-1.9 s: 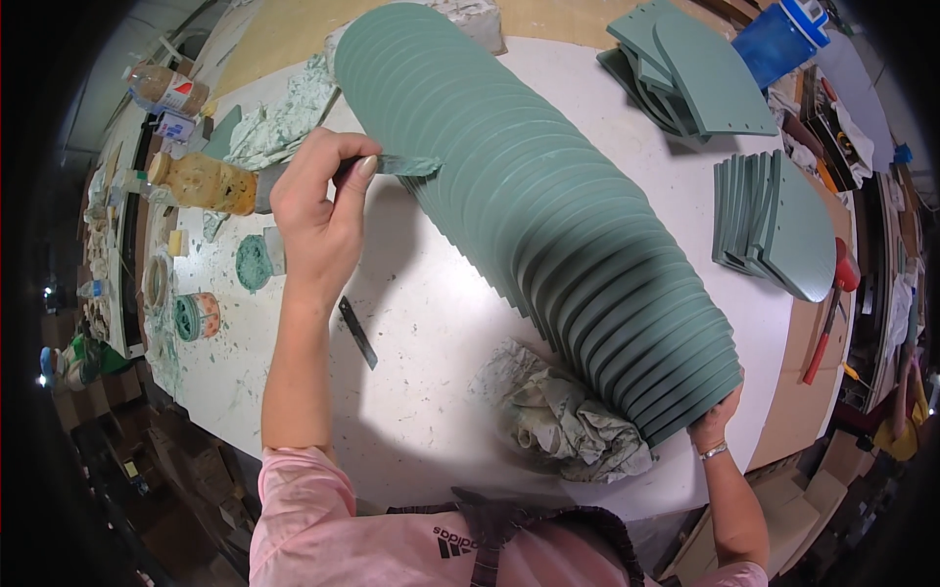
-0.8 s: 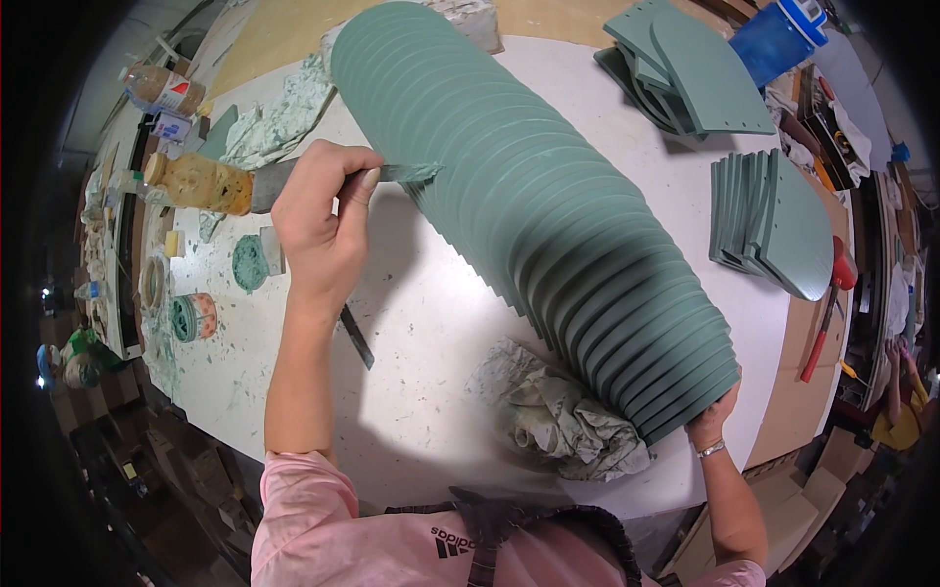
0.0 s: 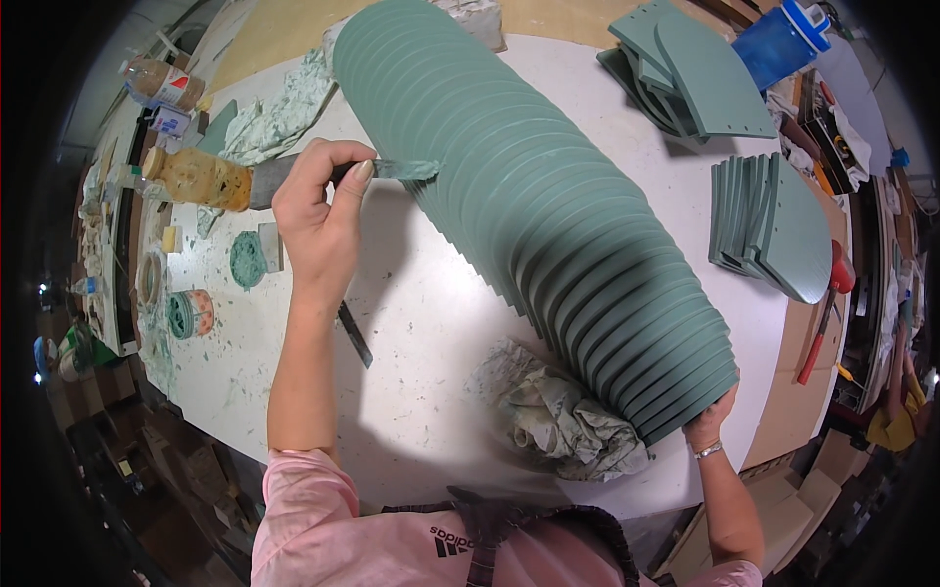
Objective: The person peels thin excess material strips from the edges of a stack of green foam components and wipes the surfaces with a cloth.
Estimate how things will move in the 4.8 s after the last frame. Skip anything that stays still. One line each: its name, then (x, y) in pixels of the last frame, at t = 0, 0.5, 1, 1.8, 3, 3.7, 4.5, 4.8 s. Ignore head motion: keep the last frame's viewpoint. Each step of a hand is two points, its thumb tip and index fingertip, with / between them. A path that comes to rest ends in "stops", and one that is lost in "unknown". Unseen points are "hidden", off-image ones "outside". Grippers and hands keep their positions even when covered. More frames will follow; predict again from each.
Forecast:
narrow metal blade coated with green putty: (391, 169) hidden hidden (392, 175) (392, 146) (416, 133) (449, 124) (456, 121)

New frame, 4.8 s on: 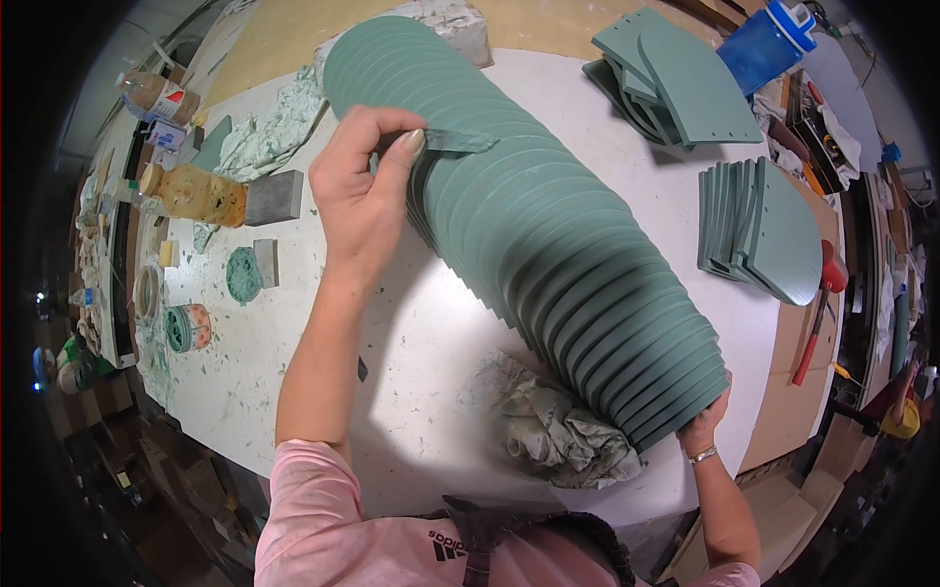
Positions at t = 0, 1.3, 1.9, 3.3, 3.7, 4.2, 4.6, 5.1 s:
narrow metal blade coated with green putty: (442, 139) (430, 141) (445, 136) (454, 172) (473, 194) (445, 173) (424, 158) (422, 241)
left hand: (414, 135)/(416, 127) (405, 127)/(407, 120) (419, 119)/(425, 113) (415, 158)/(436, 154) (431, 183)/(463, 174) (509, 129)/(535, 126) (394, 149)/(399, 138) (395, 236)/(394, 231)

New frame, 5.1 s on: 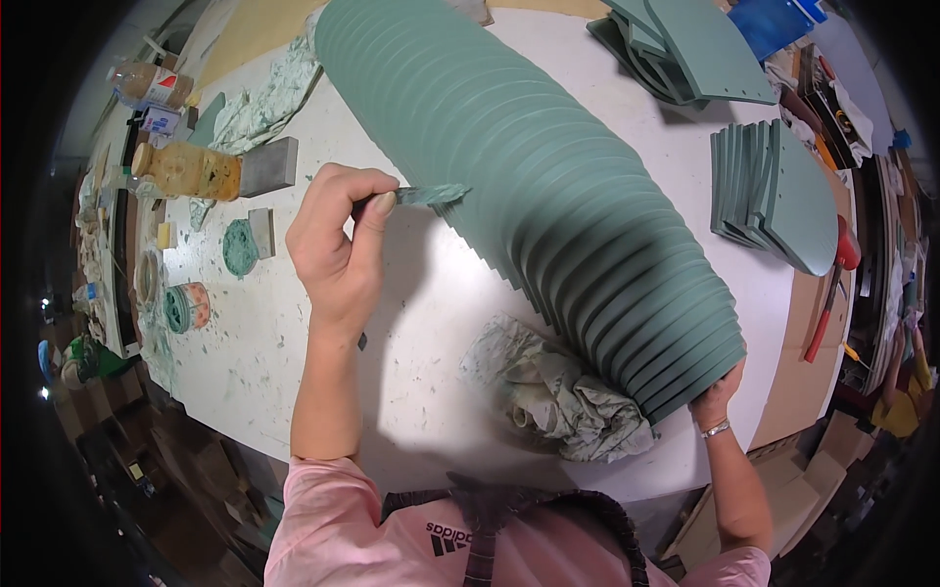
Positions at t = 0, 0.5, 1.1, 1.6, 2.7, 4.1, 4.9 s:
narrow metal blade coated with green putty: (416, 195) (392, 182) (377, 170) (373, 169) (371, 156) (368, 115) (380, 95)
left hand: (387, 191)/(386, 186) (368, 185)/(368, 183) (357, 171)/(356, 169) (352, 173)/(351, 165) (350, 157)/(350, 152) (345, 115)/(344, 109) (354, 97)/(356, 89)

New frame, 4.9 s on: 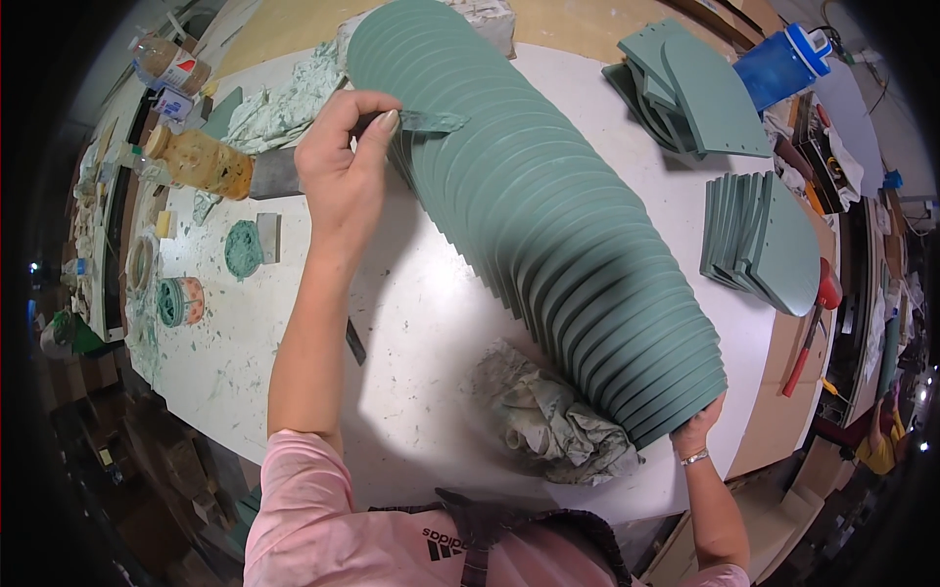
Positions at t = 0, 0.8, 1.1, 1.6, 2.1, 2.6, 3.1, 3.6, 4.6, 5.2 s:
narrow metal blade coated with green putty: (414, 120) (426, 107) (417, 111) (408, 127) (410, 126) (398, 135) (385, 140) (385, 182) (390, 185) (398, 195)
left hand: (389, 118)/(391, 110) (401, 104)/(403, 96) (394, 109)/(396, 101) (383, 120)/(385, 112) (385, 119)/(387, 112) (375, 130)/(378, 123) (361, 137)/(364, 129) (369, 185)/(360, 175) (376, 188)/(370, 186) (385, 194)/(380, 191)
right hand: (697, 412)/(706, 371) (698, 412)/(706, 371) (697, 412)/(705, 372) (699, 411)/(705, 371) (700, 411)/(705, 371) (700, 410)/(705, 371) (700, 411)/(706, 371) (700, 411)/(708, 370) (699, 390)/(710, 371) (705, 394)/(710, 368)

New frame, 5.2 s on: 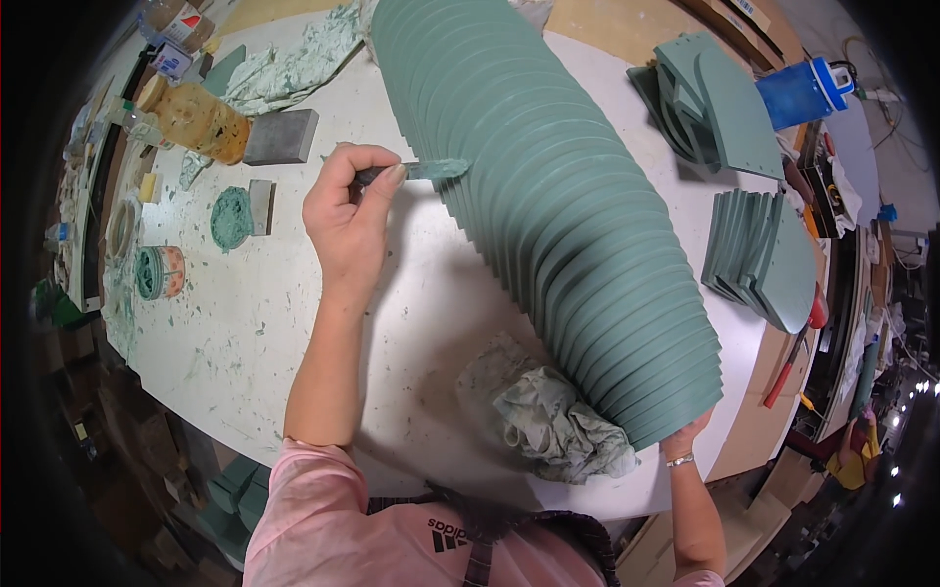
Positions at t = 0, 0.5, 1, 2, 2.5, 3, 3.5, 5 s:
narrow metal blade coated with green putty: (417, 170) (411, 167) (420, 168) (421, 171) (426, 179) (438, 174) (424, 202) (463, 238)
left hand: (402, 168)/(397, 164) (396, 164)/(390, 162) (405, 170)/(399, 164) (406, 168)/(402, 163) (410, 176)/(406, 171) (417, 167)/(415, 164) (405, 199)/(398, 196) (442, 233)/(433, 230)

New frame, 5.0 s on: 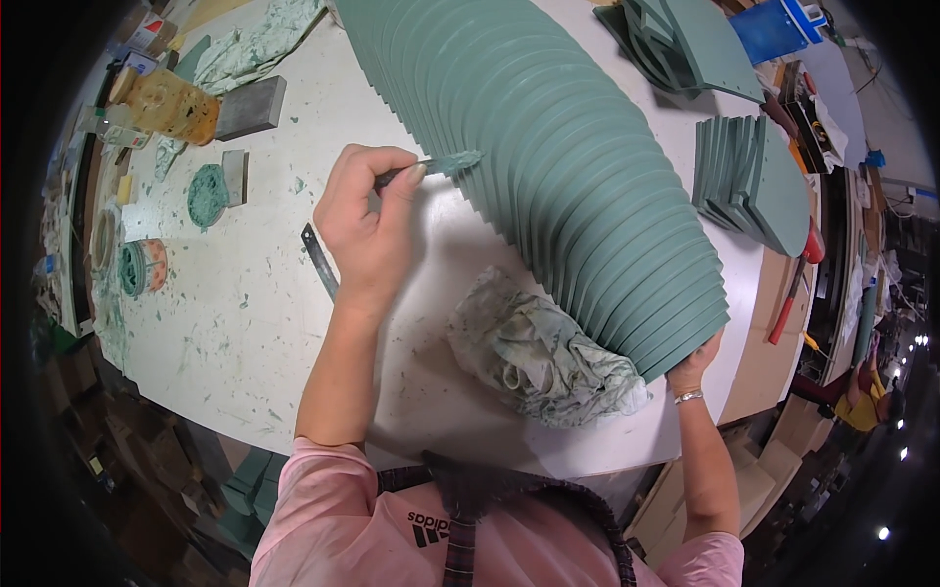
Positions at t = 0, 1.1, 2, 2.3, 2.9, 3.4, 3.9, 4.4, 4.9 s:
narrow metal blade coated with green putty: (435, 166) (426, 181) (539, 313) (506, 326) (493, 240) (510, 237) (489, 233) (463, 228) (465, 220)
left hand: (413, 163)/(403, 162) (408, 184)/(399, 179) (531, 322)/(531, 312) (501, 341)/(508, 329) (498, 261)/(509, 259) (507, 257)/(516, 249) (474, 256)/(479, 249) (443, 236)/(443, 247) (450, 225)/(447, 237)
right hand: (701, 346)/(705, 304) (702, 346)/(702, 304) (700, 336)/(696, 301) (710, 335)/(718, 298) (672, 139)/(635, 124) (651, 158)/(622, 143) (650, 145)/(626, 116) (582, 129)/(615, 88) (583, 127)/(616, 97)

